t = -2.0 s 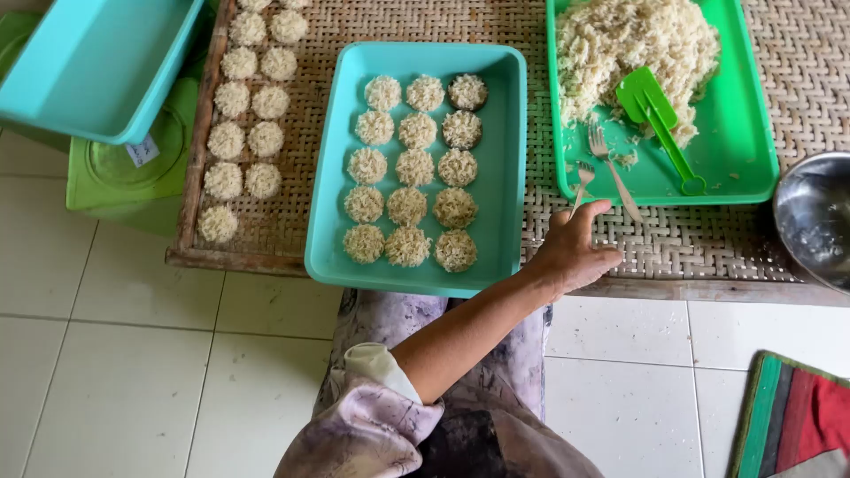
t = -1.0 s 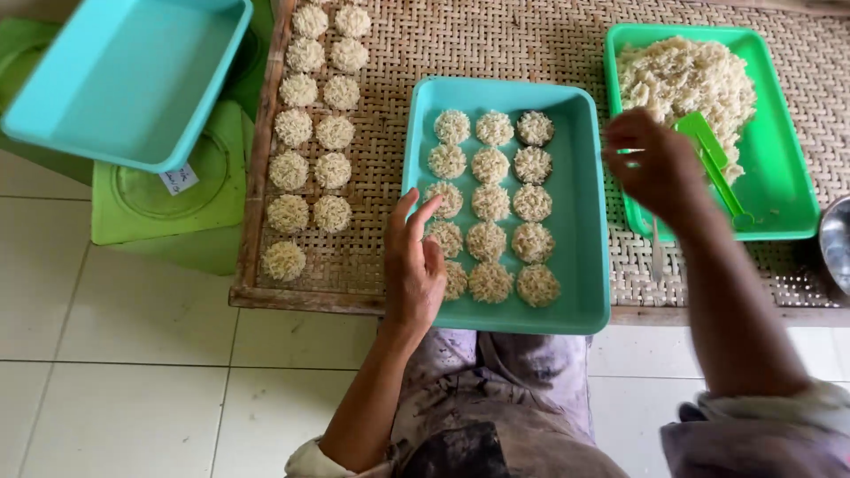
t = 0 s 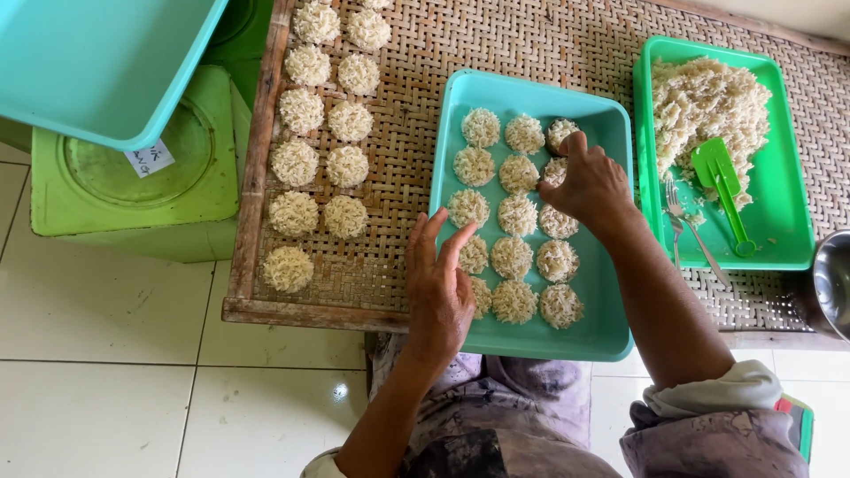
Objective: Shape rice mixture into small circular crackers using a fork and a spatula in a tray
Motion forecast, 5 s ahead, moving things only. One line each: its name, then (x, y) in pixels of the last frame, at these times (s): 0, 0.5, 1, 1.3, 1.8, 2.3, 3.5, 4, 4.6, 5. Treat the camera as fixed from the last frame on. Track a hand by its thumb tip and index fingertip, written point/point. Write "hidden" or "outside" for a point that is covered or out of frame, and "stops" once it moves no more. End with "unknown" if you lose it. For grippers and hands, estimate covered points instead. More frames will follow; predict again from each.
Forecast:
green plastic spatula: (722, 189) (722, 189) (722, 189) (722, 189) (722, 189) (722, 189) (722, 189) (748, 175) (635, 129) (521, 128)
teal tray of rice crackers: (534, 215) (535, 220) (539, 215) (544, 219) (543, 222) (545, 222) (559, 220) (594, 204) (572, 221) (541, 241)
metal ring mold: (558, 174) (569, 174) (647, 156) (705, 196) (714, 208) stops
dark metal ring mold: (563, 137) (563, 137) (563, 137) (563, 137) (568, 141) (578, 139) (720, 168) (749, 234) stops
left hand: (456, 268)/(476, 222) (455, 267)/(476, 220) (459, 269)/(478, 221) (462, 270)/(482, 222) (462, 268)/(483, 225) (463, 267)/(485, 223) (459, 272)/(478, 224) (482, 288)/(464, 252) (474, 334)/(452, 298) (427, 307)/(418, 274)
right hand: (536, 185)/(567, 153) (553, 186)/(578, 152) (641, 172)/(670, 140) (696, 192)/(733, 174) (555, 153)/(585, 119) (564, 150)/(593, 117) (703, 179)/(724, 164) (761, 224)/(773, 196) (700, 160)/(686, 134) (573, 123)/(537, 116)

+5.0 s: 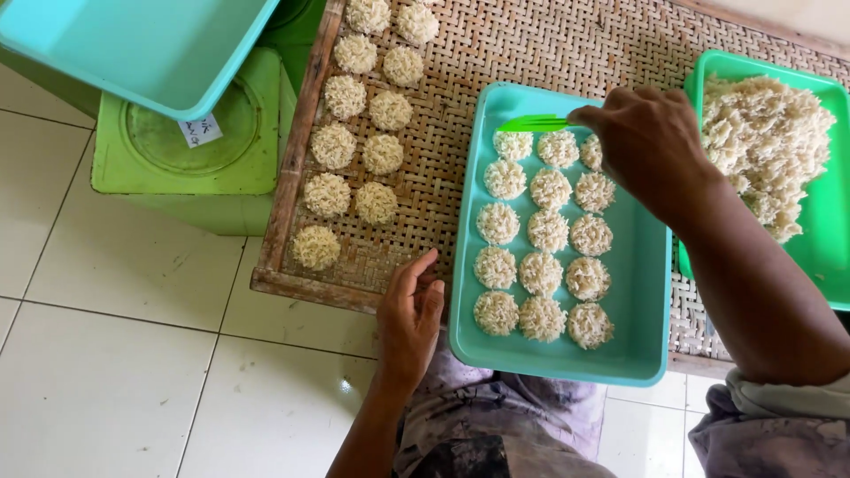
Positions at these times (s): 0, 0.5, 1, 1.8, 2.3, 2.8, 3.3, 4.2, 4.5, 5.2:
green plastic spatula: (551, 123) (537, 109) (582, 109) (574, 166) (569, 162) (513, 153) (498, 110) (608, 135) (577, 140) (620, 129)
left hand: (441, 286)/(435, 254) (451, 267)/(452, 245) (471, 246)/(477, 227) (535, 197)/(525, 229) (529, 198)/(517, 232) (492, 186)/(496, 212) (494, 146)/(506, 155) (469, 265)/(471, 230) stops
right hand: (607, 119)/(570, 109) (627, 123)/(606, 116) (634, 148)/(616, 128) (540, 117)/(538, 107) (546, 123)/(545, 109) (535, 130)/(530, 121) (513, 210)/(509, 156) (644, 145)/(622, 141) (610, 154)/(596, 137) (654, 128)/(633, 119)

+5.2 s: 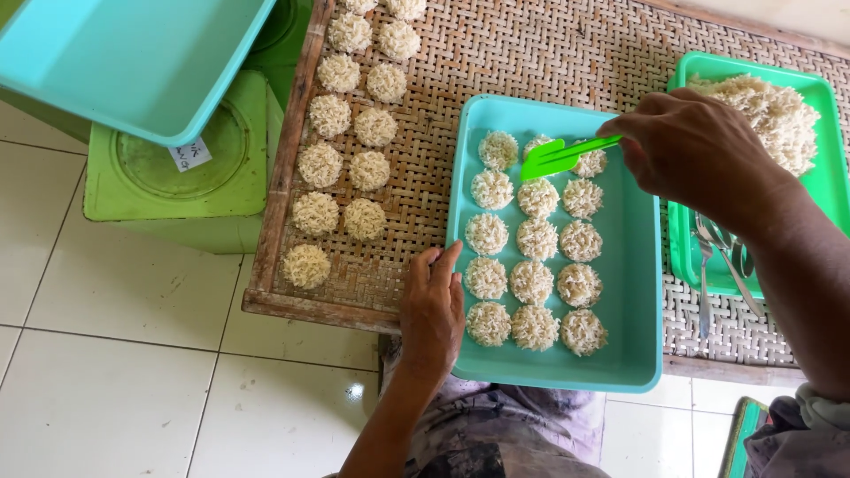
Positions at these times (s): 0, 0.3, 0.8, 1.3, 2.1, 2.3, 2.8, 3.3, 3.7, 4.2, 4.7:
green plastic spatula: (574, 153) (561, 154) (535, 155) (517, 176) (389, 249) (388, 244) (400, 248) (375, 244) (360, 251) (384, 239) (382, 259)
teal tray of rice crackers: (555, 242) (556, 242) (559, 239) (549, 223) stops
round rice cracker: (498, 150) (498, 150) (483, 134) (451, 164) (352, 266) (355, 265) stops
left hand: (457, 277)/(456, 244) (457, 278)/(457, 245) (459, 282)/(459, 245) (360, 296)/(353, 274) (370, 276)/(364, 270) (368, 275)/(364, 272) (351, 304)/(321, 301) (360, 295)/(313, 296) (342, 294)/(325, 298) (324, 301)/(319, 298) (310, 300)/(304, 308)
right hand: (629, 137)/(610, 129) (618, 139)/(599, 132) (571, 172)/(553, 149) (565, 194)/(538, 166) (422, 222)/(402, 228) (429, 214)/(406, 221) (450, 230)/(430, 222) (433, 220)/(407, 223) (420, 221)/(394, 222) (431, 215)/(409, 216) (437, 239)/(416, 237)

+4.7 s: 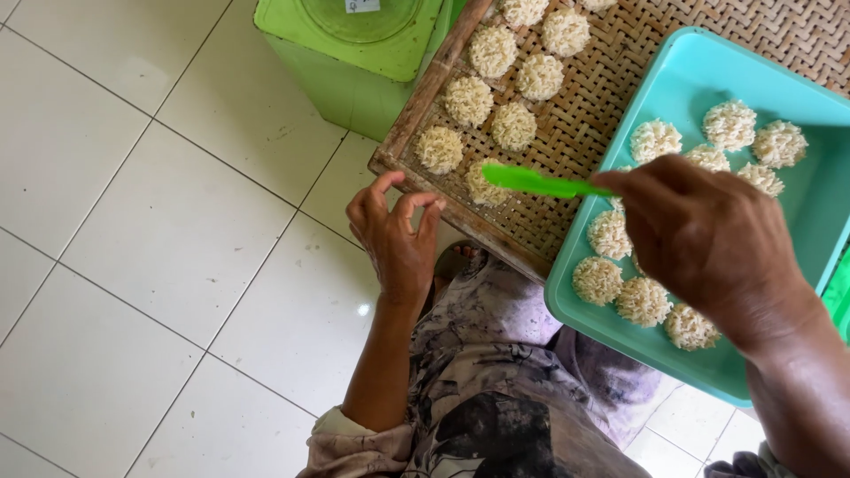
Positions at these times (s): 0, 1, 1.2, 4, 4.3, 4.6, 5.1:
green plastic spatula: (551, 185) outside outside outside outside outside outside
teal tray of rice crackers: (713, 215) (713, 215) (710, 225) (815, 234) stops
metal fork: hidden (846, 326) (846, 326) hidden outside outside (776, 94)
left hand: (443, 200)/(434, 205) (647, 204)/(670, 148) (613, 204)/(606, 154) outside outside outside outside
right hand: (627, 186)/(602, 176) outside outside outside outside outside outside

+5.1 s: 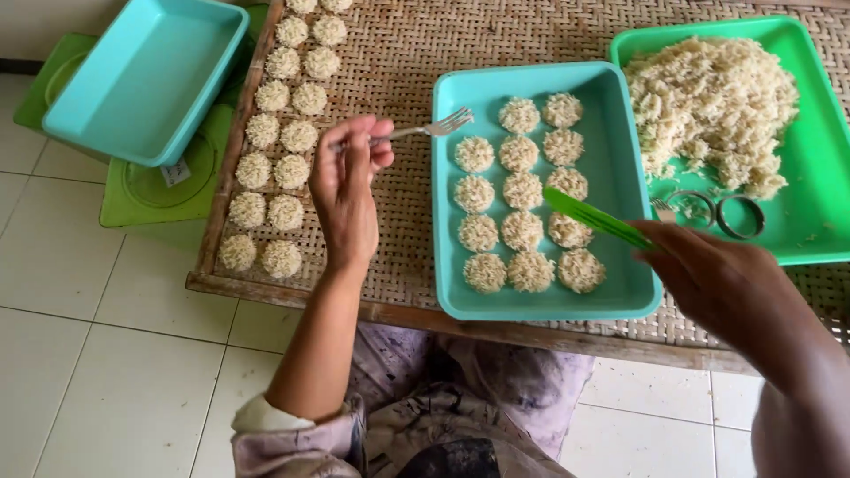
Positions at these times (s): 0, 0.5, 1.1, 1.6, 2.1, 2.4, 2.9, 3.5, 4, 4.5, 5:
green plastic spatula: (600, 220) (441, 162) (471, 126) (473, 78) (486, 147) (485, 114) (466, 90) (474, 107) (486, 78) (474, 83) (489, 78)
metal fork: (412, 130) (317, 148) (336, 156) (340, 159) (339, 160) (340, 164) (343, 165) (345, 164) (354, 122) (366, 97) (371, 91)
round rice cracker: (474, 154) (474, 154) (468, 121) (465, 115) (450, 111) (444, 113) (447, 115) (448, 119) (448, 119) (433, 105) (410, 94)
left hand: (361, 140)/(374, 121) (268, 179)/(277, 160) (289, 189)/(295, 173) (293, 192)/(299, 175) (291, 195)/(295, 178) (293, 196)/(297, 179) (293, 197)/(302, 179) (298, 197)/(304, 180) (317, 146)/(323, 127) (334, 112)/(343, 100) (344, 86)/(354, 71)
right hand: (646, 268)/(635, 231) (488, 156)/(464, 148) (520, 103)/(485, 101) (514, 46)/(492, 48) (525, 124)/(505, 125) (531, 100)/(506, 87) (505, 64)/(495, 64) (500, 66)/(485, 79) (541, 64)/(508, 64) (524, 48)/(526, 64) (534, 54)/(504, 47)

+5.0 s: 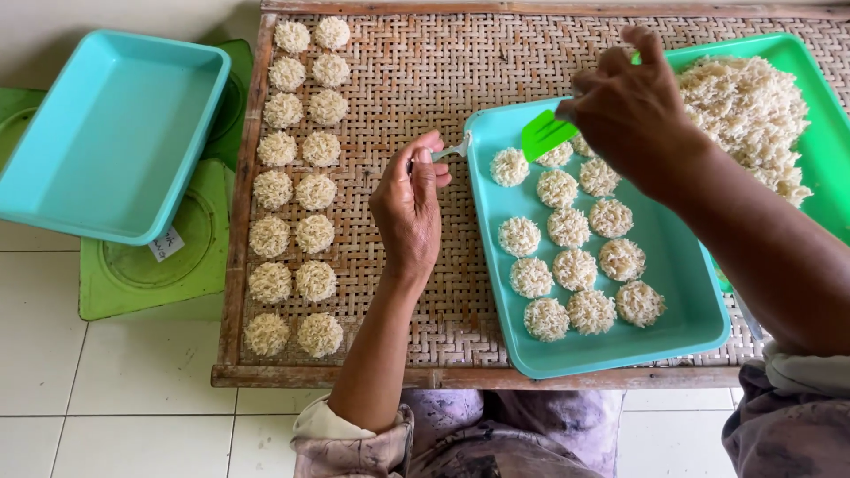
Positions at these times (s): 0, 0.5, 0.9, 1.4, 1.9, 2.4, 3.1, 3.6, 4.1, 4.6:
green plastic spatula: (550, 133) (560, 144) (539, 129) (529, 125) (536, 137) (567, 115) (532, 146) (534, 150) (556, 171) (531, 148)
metal fork: (442, 154) (451, 153) (453, 150) (458, 147) (449, 144) (449, 149) (461, 156) (451, 151) (436, 143) (437, 148)
left hand: (430, 157)/(434, 137) (446, 154)/(448, 135) (444, 156)/(448, 135) (452, 147)/(454, 128) (442, 147)/(445, 126) (429, 145)/(438, 134) (442, 149)/(450, 141) (430, 141)/(440, 134) (423, 145)/(426, 131) (426, 151)/(428, 136)
right hand: (600, 111)/(568, 104) (603, 118)/(587, 113) (588, 113)/(587, 110) (577, 105)/(553, 96) (572, 106)/(555, 111) (612, 95)/(586, 90) (575, 130)/(548, 126) (570, 146)/(555, 137) (588, 167)/(574, 158) (562, 141)/(554, 128)

